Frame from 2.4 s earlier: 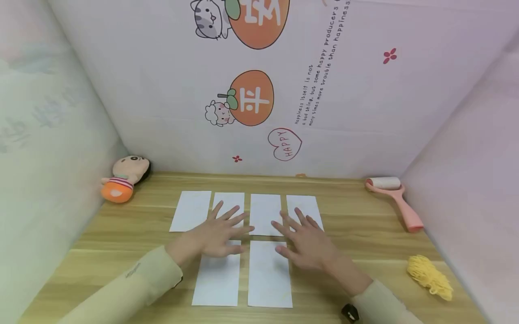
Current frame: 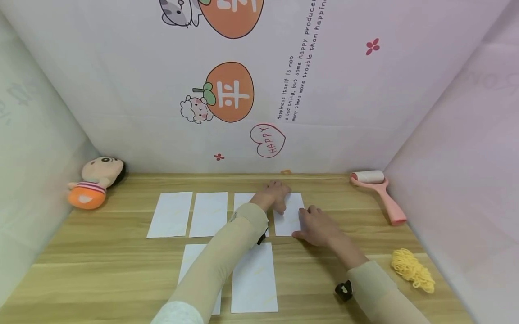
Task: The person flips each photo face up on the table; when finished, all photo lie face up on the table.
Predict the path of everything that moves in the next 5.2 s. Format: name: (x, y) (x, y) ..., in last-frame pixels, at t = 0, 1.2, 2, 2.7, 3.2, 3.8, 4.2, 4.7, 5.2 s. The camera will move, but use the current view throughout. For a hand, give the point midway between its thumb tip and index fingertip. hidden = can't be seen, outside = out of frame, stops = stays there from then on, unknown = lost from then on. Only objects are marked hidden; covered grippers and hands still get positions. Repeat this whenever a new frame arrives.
close-up portrait photo of a man: (289, 214) (292, 211) (292, 208) (292, 201) (294, 206) (295, 210) stops
left hand: (292, 202) (293, 193) (301, 182) (292, 180) (290, 188) (293, 206) (293, 206) (293, 207) (290, 202)

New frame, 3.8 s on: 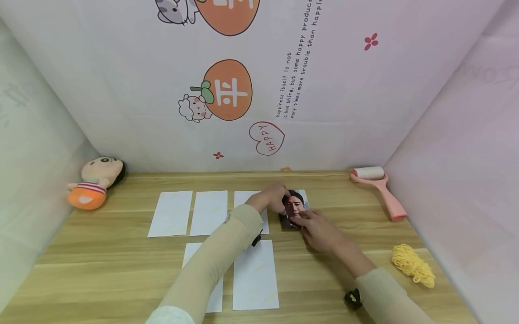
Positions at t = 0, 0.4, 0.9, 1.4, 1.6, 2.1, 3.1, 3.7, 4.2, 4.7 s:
photo of a man in a dark sweater: (242, 199) (242, 199) (242, 199) (242, 199) (242, 199) (242, 199) (232, 211) (233, 212) stops
left hand: (294, 204) (293, 204) (293, 205) (290, 200) (277, 194) (260, 196) (259, 197) (270, 184) (266, 179) (263, 177)
right hand: (302, 223) (302, 224) (300, 224) (297, 216) (289, 216) (267, 223) (267, 225) (268, 222) (264, 214) (262, 209)

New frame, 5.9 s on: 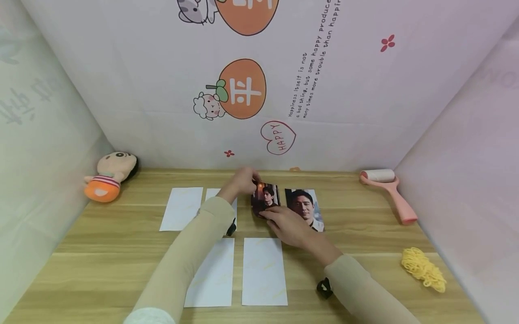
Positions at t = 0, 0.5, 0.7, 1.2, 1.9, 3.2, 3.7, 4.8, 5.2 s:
purple sunset photo: (212, 193) (212, 193) (212, 193) (212, 193) (212, 193) (212, 193) (212, 193) (202, 207) (202, 210)
left hand: (262, 185) (264, 197) (264, 198) (264, 199) (264, 198) (227, 193) (226, 193) (230, 191) (237, 188)
right hand: (269, 218) (270, 223) (269, 223) (268, 224) (268, 224) (238, 224) stops

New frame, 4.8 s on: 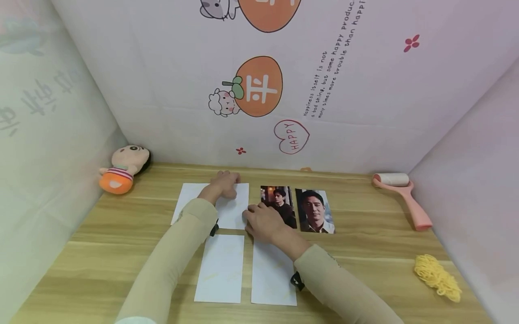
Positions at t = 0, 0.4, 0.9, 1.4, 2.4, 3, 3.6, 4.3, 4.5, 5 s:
purple sunset photo: (232, 207) (233, 209) (233, 207) (243, 200) (237, 190) (237, 199) (238, 204) stops
left hand: (240, 189) (248, 186) (248, 180) (248, 170) (241, 169) (235, 180) (238, 195) (241, 194) stops
right hand: (250, 222) (251, 223) (249, 217) (247, 207) (242, 206) (240, 217) (242, 222) (238, 225) stops

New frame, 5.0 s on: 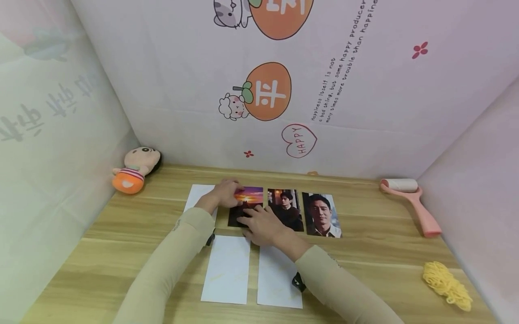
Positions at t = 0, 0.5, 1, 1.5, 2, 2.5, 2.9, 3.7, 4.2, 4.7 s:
autumn forest stream photo: (199, 196) (199, 196) (199, 196) (199, 196) (202, 204) (202, 203) (202, 203) (204, 207) (205, 203) (200, 200)
left hand: (248, 194) (228, 183) (207, 190) (208, 190) (207, 191) (208, 192) (207, 190) (210, 187) (211, 181) (214, 173)
right hand: (245, 226) (226, 222) (211, 225) (213, 226) (213, 226) (213, 227) (213, 227) (215, 226) (219, 217) (211, 212)

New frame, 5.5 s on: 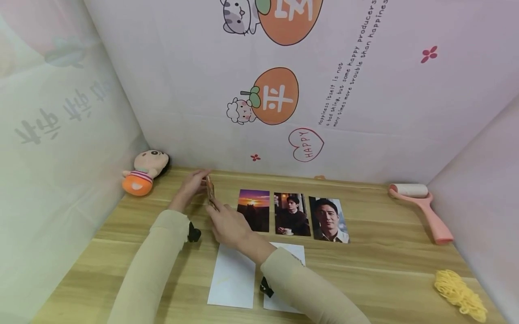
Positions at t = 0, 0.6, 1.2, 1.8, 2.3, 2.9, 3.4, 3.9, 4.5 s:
autumn forest stream photo: (211, 192) (210, 199) (211, 203) stops
left hand: (215, 171) (206, 183) (206, 182) (208, 188) (213, 192) (213, 192) (214, 192) (218, 190) (270, 211)
right hand: (214, 214) (216, 222) (212, 228) (212, 231) unknown

